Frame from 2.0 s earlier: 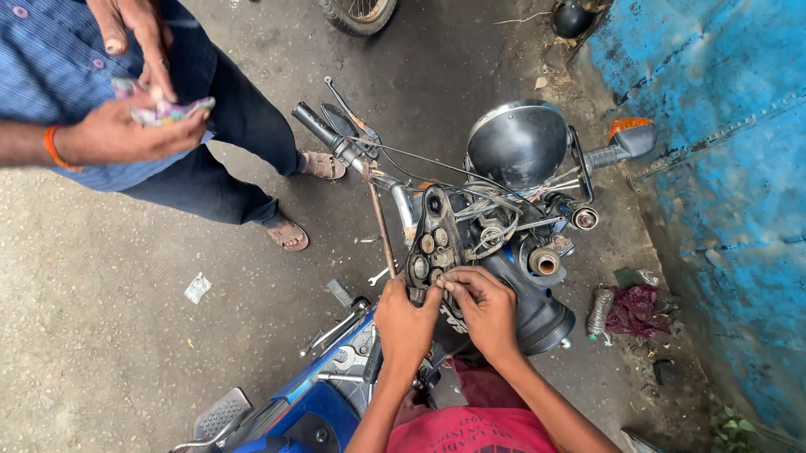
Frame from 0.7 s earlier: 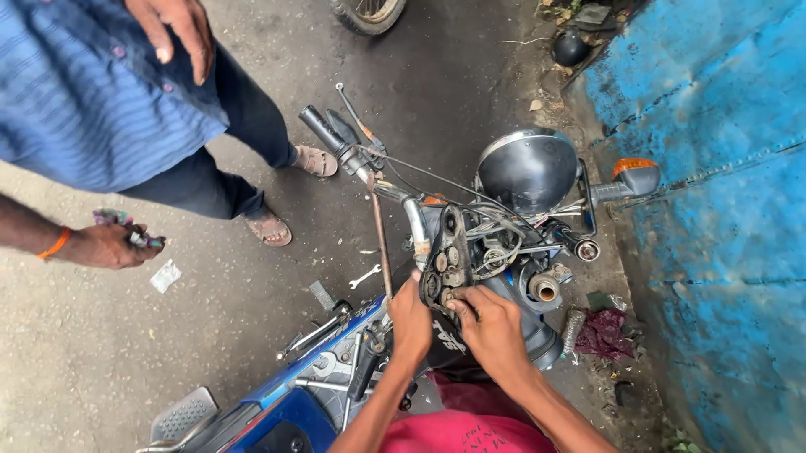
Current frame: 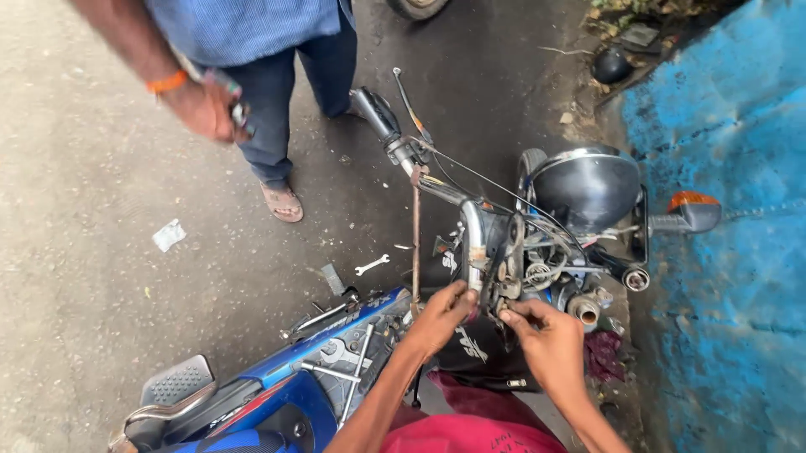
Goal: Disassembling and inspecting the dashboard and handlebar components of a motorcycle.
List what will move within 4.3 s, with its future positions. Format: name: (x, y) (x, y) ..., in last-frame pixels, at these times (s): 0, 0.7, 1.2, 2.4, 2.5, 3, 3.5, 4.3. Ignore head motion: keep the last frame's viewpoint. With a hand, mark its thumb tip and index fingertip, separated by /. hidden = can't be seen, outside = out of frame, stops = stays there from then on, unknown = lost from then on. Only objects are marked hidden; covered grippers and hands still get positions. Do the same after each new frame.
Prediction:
metal triple clamp plate: (508, 267) (501, 266) (502, 266) (497, 262) (499, 263) (492, 271) (512, 276) (535, 270)
chrome handlebar with black grips: (476, 260) (471, 254) (471, 253) (467, 246) (471, 247) (463, 250) (497, 253) (523, 246)
left hand: (473, 294)/(469, 285) (494, 320)/(466, 296) (501, 312)/(472, 285) (467, 267)/(478, 272) (472, 257)/(481, 262) (449, 285)/(460, 299) (502, 264)/(487, 258) (537, 280)/(525, 285)
right hand: (506, 313)/(511, 308) (500, 310)/(506, 303) (506, 309)/(510, 301) (502, 298)/(505, 303) (503, 300)/(505, 303) (518, 301)/(513, 298) (545, 264)/(527, 259) (553, 296)/(555, 278)

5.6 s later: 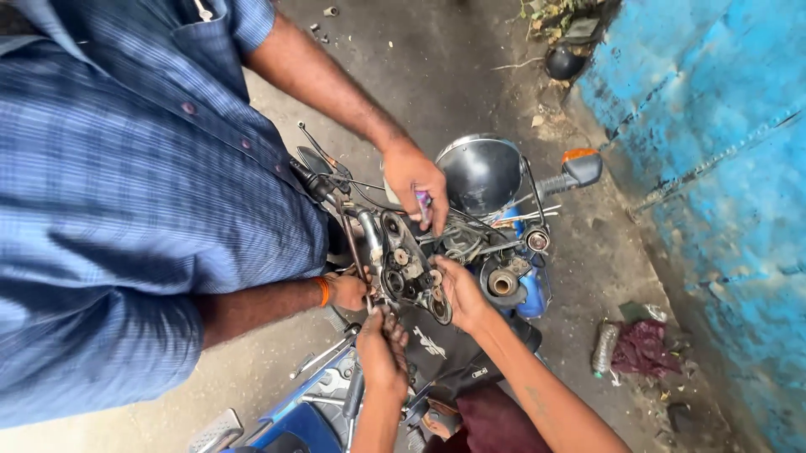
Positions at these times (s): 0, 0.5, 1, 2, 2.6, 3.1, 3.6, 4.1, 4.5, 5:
metal triple clamp plate: (413, 269) (409, 272) (403, 276) (403, 285) (400, 276) (399, 280) (401, 280) (399, 281) (397, 275) (397, 275)
chrome handlebar with black grips: (377, 257) (373, 259) (371, 269) (371, 269) (371, 269) (371, 269) (372, 276) (371, 278) (366, 269) (366, 269)
handful of washers and rubber bushings: hidden hidden (406, 358) (408, 362) hidden hidden hidden hidden (401, 377) (400, 438)
rusty round washer: (416, 267) (421, 277) (427, 286) hidden hidden hidden hidden hidden hidden hidden
round rubber bushing: hidden hidden hidden hidden hidden hidden hidden hidden (465, 330) (390, 441)
left hand: (376, 311)/(386, 311) (388, 311)/(402, 314) (398, 351)/(405, 336) (389, 342)/(403, 339) (401, 327)/(417, 334) (433, 327)/(432, 344) (405, 337)/(416, 351) (397, 340)/(414, 338) (390, 361)/(404, 353) (390, 403)/(397, 401)
right hand: (437, 258)/(427, 263) (442, 271)/(430, 270) (442, 275)/(433, 276) (419, 301)/(429, 285) (425, 294)/(428, 280) (438, 289)/(431, 289) (435, 299)/(427, 301) (435, 312)/(427, 309) (463, 324)/(449, 320) (396, 441)/(372, 432)

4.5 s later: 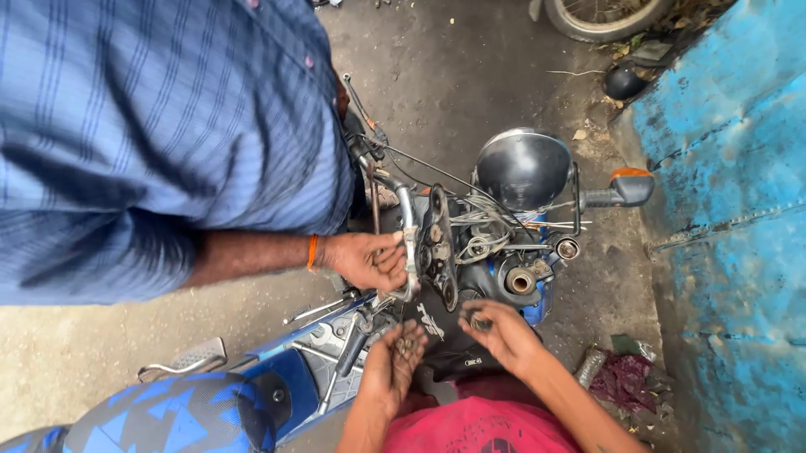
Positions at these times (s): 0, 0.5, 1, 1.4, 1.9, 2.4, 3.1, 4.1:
handful of washers and rubber bushings: (405, 346) (387, 402) (347, 382) (327, 381) (290, 380) hidden hidden hidden
round rubber bushing: (480, 321) (382, 400) hidden hidden hidden hidden hidden hidden
left hand: (399, 327)/(415, 325) (383, 368)/(391, 368) (334, 369)/(344, 367) (338, 337)/(346, 343) (385, 318)/(403, 320) (385, 262)/(402, 276) unknown
right hand: (480, 314)/(467, 307) (387, 401)/(367, 386) (343, 385)/(344, 377) (466, 269)/(466, 256) (438, 232)/(443, 225) (436, 214)/(439, 209) (439, 224)/(431, 216) (510, 255)/(509, 245)

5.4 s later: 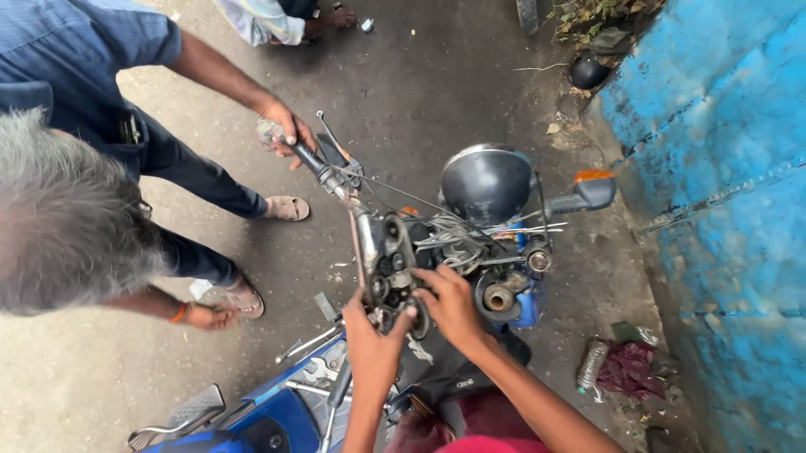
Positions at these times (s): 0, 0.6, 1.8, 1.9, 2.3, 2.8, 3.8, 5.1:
metal triple clamp plate: (402, 277) (403, 280) (409, 285) (414, 283) (413, 290) (419, 276) (419, 276) hidden
small metal washer and bushing: hidden hidden (441, 295) (444, 287) (442, 287) outside hidden hidden
left hand: (405, 313)/(367, 296) (396, 307)/(369, 277) (395, 292)/(363, 261) (394, 275)/(385, 249) (398, 273)/(395, 262) (347, 446)/(354, 440) (318, 434)/(327, 438) (326, 397)/(322, 397)
right hand: (418, 293)/(419, 272) (431, 288)/(433, 286) (446, 279)/(437, 288) (430, 284)/(428, 282) (428, 298)/(438, 292) outside (319, 401)/(327, 407) (330, 388)/(333, 379)

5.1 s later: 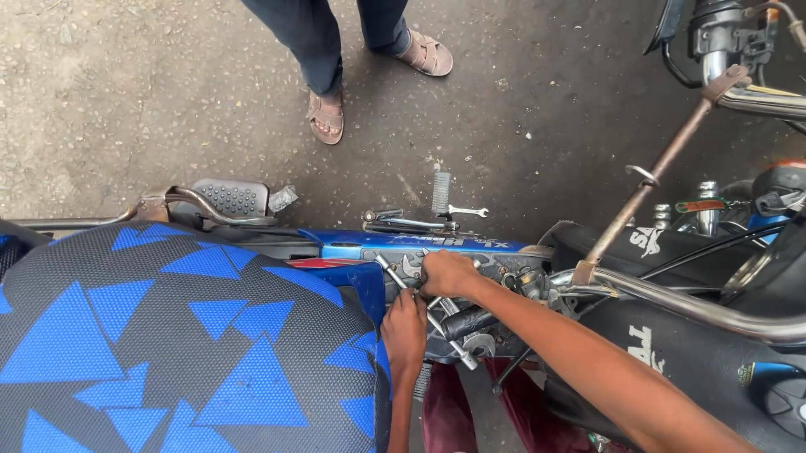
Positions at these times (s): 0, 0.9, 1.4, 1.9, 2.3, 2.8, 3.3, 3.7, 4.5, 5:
metal triple clamp plate: hidden hidden hidden hidden hidden hidden (796, 204) (784, 220) (800, 217) outside
chrome handlebar with black grips: hidden hidden hidden hidden hidden hidden (774, 141) (781, 150) outside outside
left hand: (418, 299)/(410, 296) (406, 296)/(396, 294) (412, 303)/(399, 288) (407, 308)/(401, 286) (406, 322)/(397, 312) (411, 382)/(394, 376) outside outside outside outside
right hand: (426, 292)/(430, 283) (414, 284)/(430, 274) (425, 280)/(433, 274) (427, 274)/(438, 271) (411, 272)/(405, 262) (416, 270)/(425, 267) outside outside outside outside

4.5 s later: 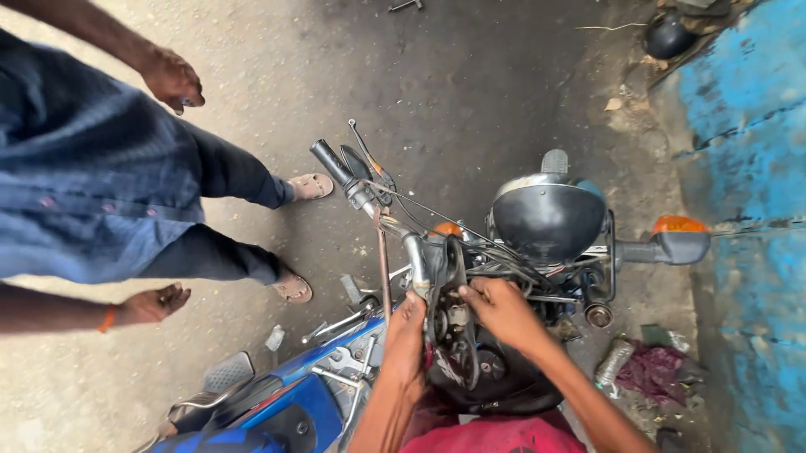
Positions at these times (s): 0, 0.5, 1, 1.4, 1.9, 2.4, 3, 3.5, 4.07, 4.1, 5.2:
metal triple clamp plate: (453, 311) (459, 300) (457, 298) (451, 303) (456, 294) (457, 302) (479, 319) (545, 268) (469, 316) (468, 315) (462, 307)
chrome handlebar with black grips: (421, 287) (428, 275) (429, 270) (427, 263) (432, 250) (433, 261) (445, 281) (472, 292) (442, 276) (439, 275) (438, 265)
left hand: (414, 292)/(438, 292) (425, 294)/(435, 284) (445, 296)/(443, 285) (438, 292)/(434, 290) (434, 286)/(443, 284) (433, 296)/(440, 294) (449, 301)/(467, 302) (525, 260)/(552, 256) (440, 308)/(468, 298) (441, 306)/(463, 298) (441, 296)/(443, 298)
right hand: (462, 287)/(466, 298) (474, 277)/(477, 291) (473, 280)/(475, 293) (468, 278)/(471, 293) (470, 278)/(474, 296) (470, 283)/(473, 295) (500, 292)/(506, 318) (550, 244)/(551, 270) (482, 300)/(481, 304) (482, 296)/(484, 303) (496, 290)/(485, 283)

